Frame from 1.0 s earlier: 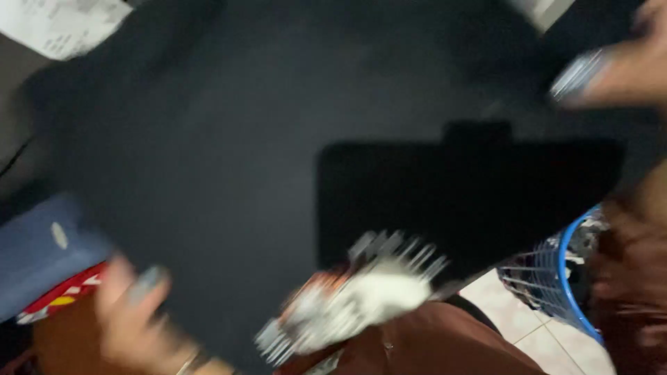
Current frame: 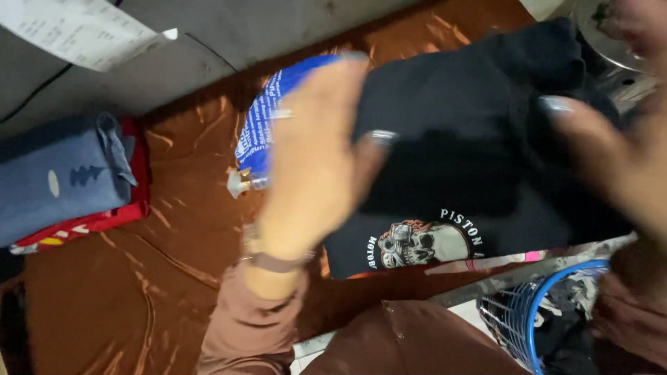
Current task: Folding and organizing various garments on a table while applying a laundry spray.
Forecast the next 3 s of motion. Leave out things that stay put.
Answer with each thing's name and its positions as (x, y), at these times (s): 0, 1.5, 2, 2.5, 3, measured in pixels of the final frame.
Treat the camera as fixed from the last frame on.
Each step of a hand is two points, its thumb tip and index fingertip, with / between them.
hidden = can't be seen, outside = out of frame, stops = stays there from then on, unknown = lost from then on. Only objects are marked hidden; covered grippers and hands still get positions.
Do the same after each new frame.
black T-shirt with skull print: (474, 156) (474, 156) (474, 156) (423, 168) (421, 175)
blue bag with white lettering: (273, 109) (343, 48) (408, 32) stops
left hand: (380, 149)/(351, 75) (322, 120)/(321, 110) (355, 71)/(370, 63) (301, 89)/(299, 100) (285, 95)/(282, 97)

